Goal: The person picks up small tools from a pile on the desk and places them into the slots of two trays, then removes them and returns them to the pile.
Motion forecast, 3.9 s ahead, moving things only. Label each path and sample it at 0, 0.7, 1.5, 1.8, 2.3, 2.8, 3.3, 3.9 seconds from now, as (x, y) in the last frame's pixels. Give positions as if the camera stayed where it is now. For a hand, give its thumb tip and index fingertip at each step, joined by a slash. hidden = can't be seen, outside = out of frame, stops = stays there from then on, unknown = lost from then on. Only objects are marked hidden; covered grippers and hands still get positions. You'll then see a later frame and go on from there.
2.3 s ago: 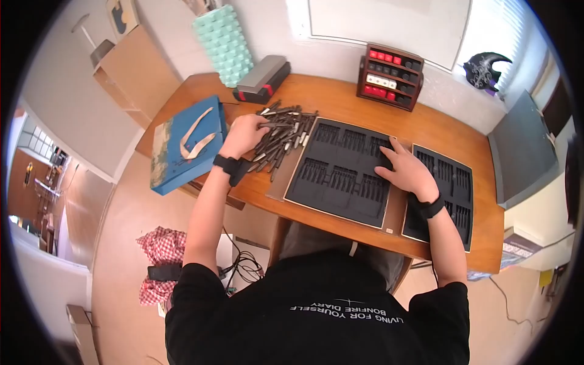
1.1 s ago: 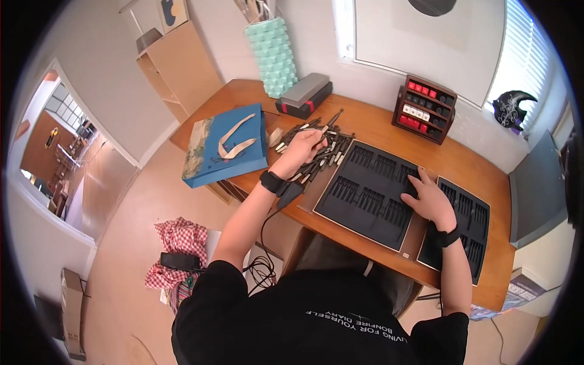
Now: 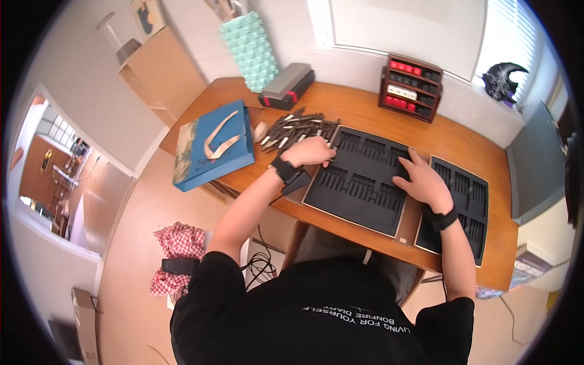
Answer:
dark tool with pale tip: hidden hidden (340, 135) (341, 137) (339, 143) (343, 145) stops
left hand: (336, 152)/(324, 164) (334, 152)/(337, 142) (341, 124)/(342, 129) (346, 130)/(342, 133) (348, 143)/(336, 142) (348, 147)/(335, 147) (342, 156)/(345, 142) (336, 151)/(340, 136)

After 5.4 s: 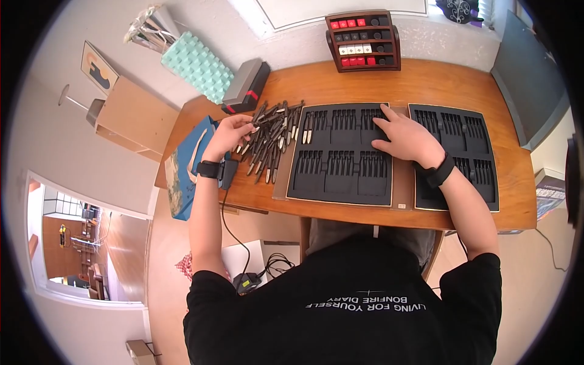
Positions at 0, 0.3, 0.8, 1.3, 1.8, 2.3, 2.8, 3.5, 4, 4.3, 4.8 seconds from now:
dark tool with pale tip: (250, 127) (246, 130) (268, 129) (291, 129) (315, 129) stops
bunch of dark tools: hidden hidden hidden hidden hidden hidden hidden hidden (252, 123) (261, 112) (291, 109)
left hand: (252, 126)/(253, 122) (244, 120)/(247, 123) (307, 125)/(307, 122) (319, 138)/(316, 131) (313, 134)/(316, 121) (308, 135)/(314, 118) (278, 120)/(271, 113) (276, 131)/(259, 129) (265, 119)/(256, 123) (272, 108)/(266, 120) (304, 110)/(303, 112)

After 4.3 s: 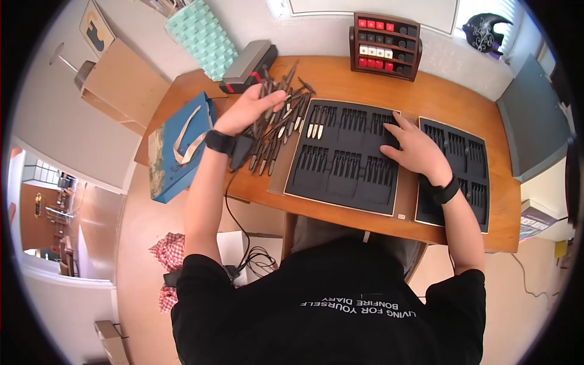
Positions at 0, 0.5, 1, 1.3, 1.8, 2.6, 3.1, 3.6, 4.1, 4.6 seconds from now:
bunch of dark tools: (272, 97) (306, 99) (279, 91) (286, 90) (286, 102) (277, 99) (281, 100) (282, 101) (288, 109) (286, 116)
dark tool with pale tip: hidden (325, 90) (325, 121) (321, 123) stops
dark tool with pale tip: hidden hidden hidden hidden hidden (311, 85) (332, 122) (324, 124) stops
left hand: (286, 94)/(276, 106) (320, 104)/(317, 105) (290, 80)/(289, 95) (297, 84)/(297, 95) (299, 89)/(301, 105) (290, 81)/(294, 99) (293, 82)/(297, 100) (295, 84)/(298, 102) (292, 84)/(305, 109) (301, 95)/(305, 111)
right hand: (387, 146)/(391, 124) (324, 83)/(324, 85) (322, 115)/(329, 107) (328, 123)/(333, 104) (335, 123)/(330, 118) (325, 71)/(321, 73) (331, 109)/(337, 112) (337, 118)/(336, 112) (335, 119)/(333, 115) (327, 77)/(323, 77)

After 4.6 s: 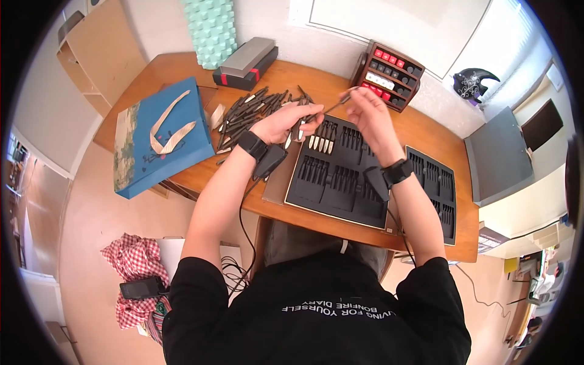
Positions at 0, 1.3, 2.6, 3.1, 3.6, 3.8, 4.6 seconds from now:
dark tool with pale tip: (339, 103) (342, 142) stops
dark tool with pale tip: hidden hidden (365, 127) (349, 141) stops
right hand: (352, 96)/(346, 95) (350, 146)/(346, 137) (373, 109)/(366, 105) (358, 128)/(352, 123) (355, 143)/(353, 138) (356, 146)/(352, 140) (352, 151)/(349, 145)

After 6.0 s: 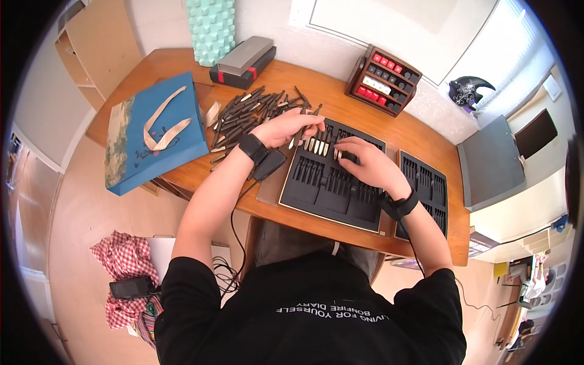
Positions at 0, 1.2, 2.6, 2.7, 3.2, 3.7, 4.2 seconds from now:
bunch of dark tools: (301, 127) (304, 136) (307, 136) (306, 136) (306, 145) (309, 149) (310, 145)
left hand: (323, 118)/(320, 132) (329, 127)/(325, 140) (328, 126)/(325, 140) (328, 125)/(325, 140) (329, 120)/(318, 147) (328, 129)/(323, 151) (330, 125)/(325, 150)
right hand: (345, 162)/(339, 149) (357, 133)/(354, 135) (348, 148)/(347, 141) (346, 145)/(345, 138) (325, 131)/(324, 125) (319, 137)/(322, 135) (327, 133)/(328, 132)

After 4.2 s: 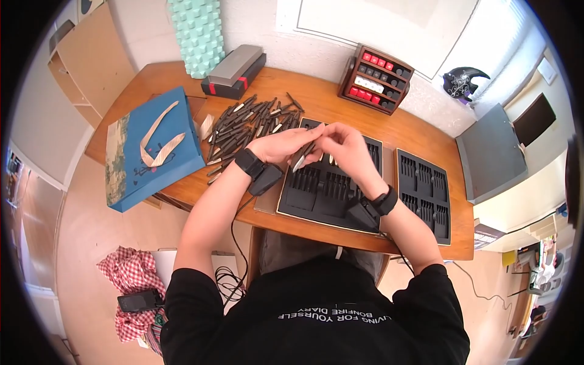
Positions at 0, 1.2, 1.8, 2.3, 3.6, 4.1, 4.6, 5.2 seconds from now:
dark tool with pale tip: (307, 152) (346, 153) hidden hidden hidden (347, 153) stops
dark tool with pale tip: hidden hidden (302, 143) (323, 133) hidden (352, 154) stops
right hand: (320, 139)/(321, 137) (351, 158)/(347, 153) (324, 148)/(319, 153) (324, 139)/(324, 144) (352, 171)/(349, 159) (373, 153)/(366, 147) (401, 146)/(390, 144) (408, 147)/(398, 145)

